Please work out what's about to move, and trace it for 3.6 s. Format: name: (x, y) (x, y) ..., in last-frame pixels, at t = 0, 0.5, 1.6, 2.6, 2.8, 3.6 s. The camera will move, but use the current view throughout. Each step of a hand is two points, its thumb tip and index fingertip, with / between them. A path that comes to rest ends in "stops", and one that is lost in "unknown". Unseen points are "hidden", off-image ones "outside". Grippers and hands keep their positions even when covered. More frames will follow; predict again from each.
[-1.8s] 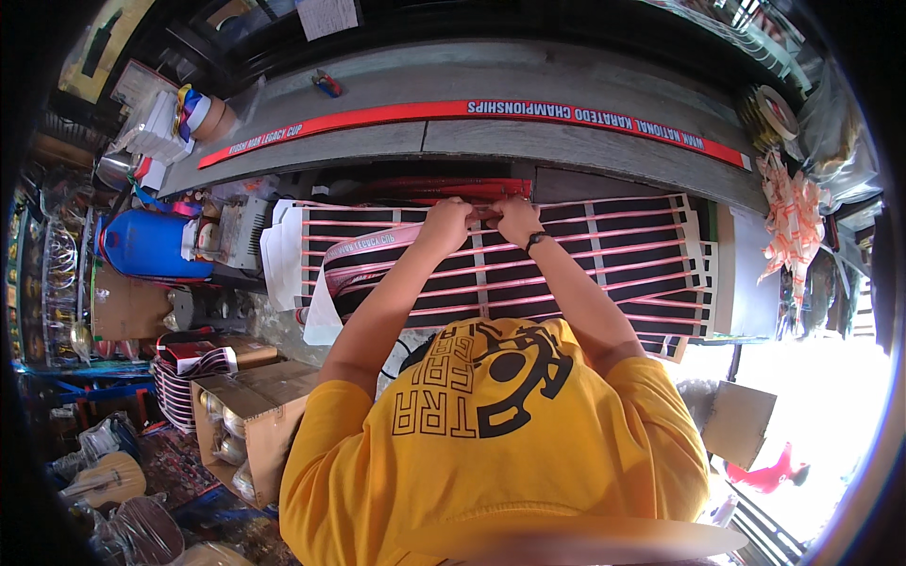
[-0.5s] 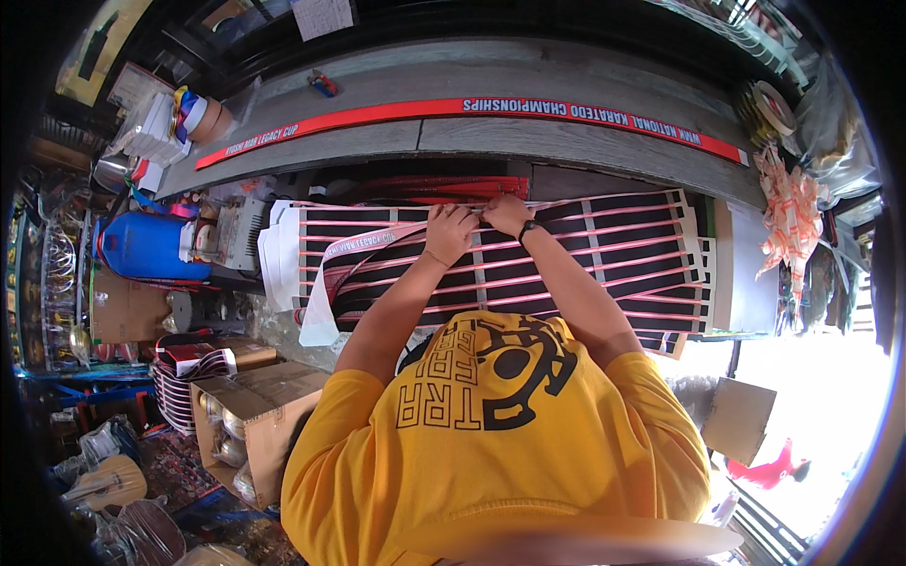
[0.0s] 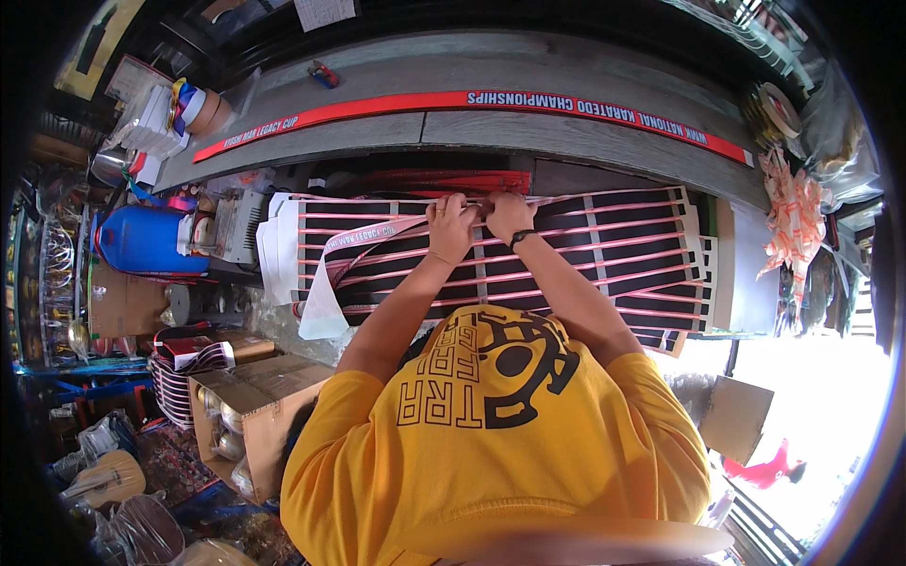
left hand: (469, 219)/(475, 214) (467, 232)/(473, 227) (470, 261)/(472, 257) (468, 255)/(467, 253) (467, 262)/(466, 260) (462, 272)/(464, 269)
right hand: (489, 211)/(489, 208) (486, 212)/(488, 206) (488, 226)/(492, 223) (512, 224)/(510, 211) (494, 244)/(494, 235) (494, 246)/(496, 242)

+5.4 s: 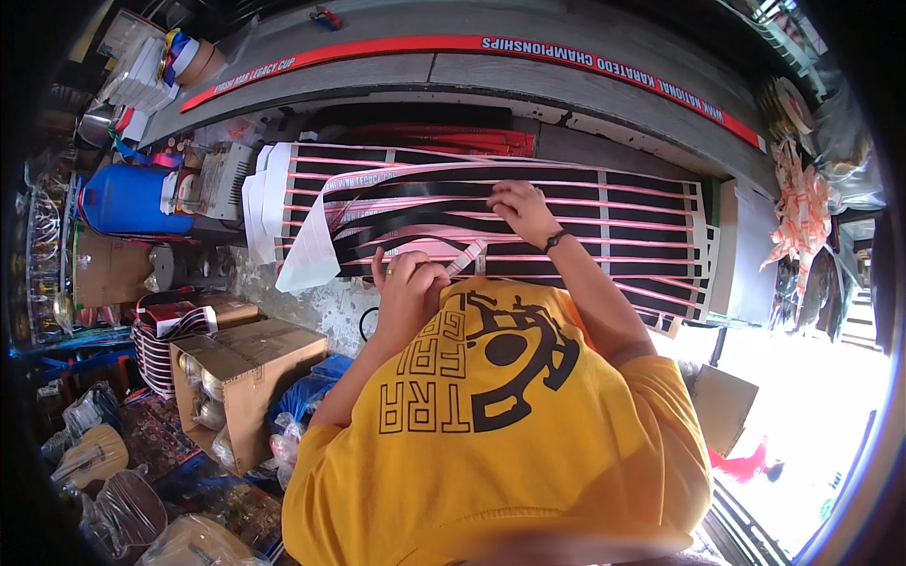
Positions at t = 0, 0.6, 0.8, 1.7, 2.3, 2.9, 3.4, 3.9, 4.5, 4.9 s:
strip of red-stained masking tape: (474, 250) (475, 253) (473, 257) (462, 272) (463, 265) (462, 277) (439, 312) (483, 295) (494, 275) (493, 278)
left hand: (442, 282)/(440, 281) (444, 286)/(441, 284) (441, 295)/(438, 291) (419, 315)/(420, 311) (425, 278)/(418, 276) (417, 303)/(419, 302) (406, 317)/(403, 313) (477, 280)/(469, 270) (475, 258)/(474, 257) (468, 284)/(471, 289)
right hand: (493, 216)/(495, 212) (498, 234)/(498, 234) (497, 234)/(499, 233) (497, 233)/(498, 233) (494, 254)/(504, 248) stops

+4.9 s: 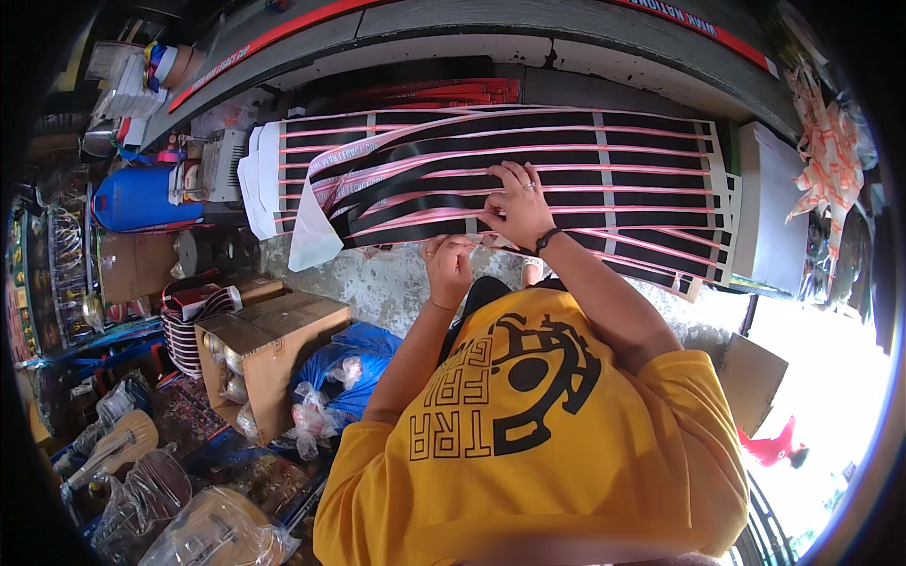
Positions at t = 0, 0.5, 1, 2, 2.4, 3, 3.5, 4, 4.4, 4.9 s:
black and pink striped lanyard sheet: (493, 167) (494, 166) (515, 160) (548, 156) (523, 170) (488, 171) stops
strip of red-stained masking tape: (488, 241) (467, 197) (690, 23) (806, 98) hidden hidden hidden hidden hidden hidden
left hand: (463, 248)/(466, 253) (439, 221)/(407, 215) (637, 29)/(635, 7) (801, 98)/(811, 59) (789, 97)/(780, 75) (469, 235)/(463, 213) (463, 236)/(460, 223) (458, 236)/(455, 220) stops
right hand: (486, 217)/(498, 216) (485, 215)/(497, 211) (481, 216)/(488, 211) (475, 214)/(484, 208) (482, 214)/(485, 209) (491, 219)/(493, 216) (492, 229)/(490, 222) (491, 228)/(488, 220) (495, 225)/(490, 218) (493, 250)/(492, 240)

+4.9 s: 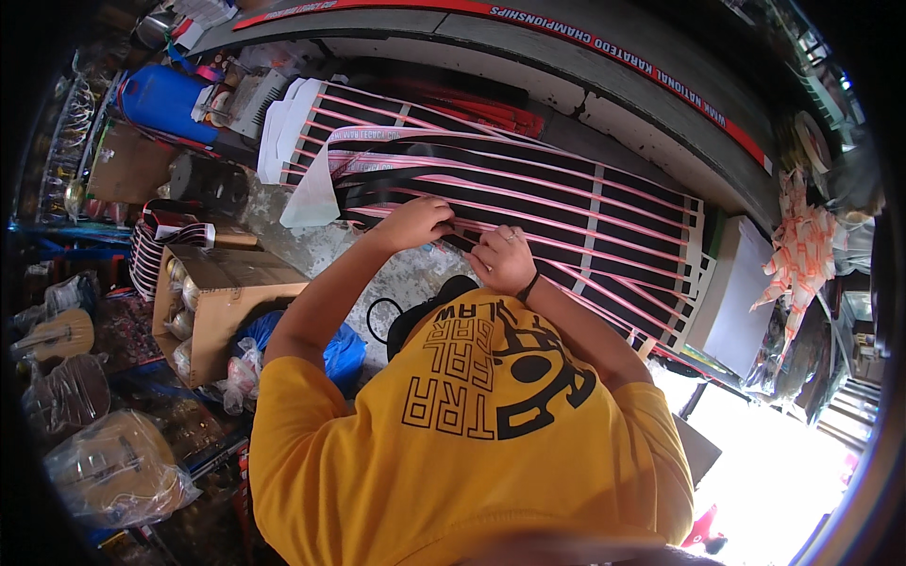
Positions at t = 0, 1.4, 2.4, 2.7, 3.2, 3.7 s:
left hand: (448, 233)/(446, 222) (450, 233)/(452, 223) (448, 221)/(451, 215) (450, 214)/(451, 210) (451, 205)/(455, 202) (453, 198)/(463, 170)
right hand: (472, 260)/(475, 251) (466, 237)/(466, 234) (465, 236)/(468, 237) (466, 233)/(466, 232) (466, 235)/(467, 233) (464, 246)/(462, 240)

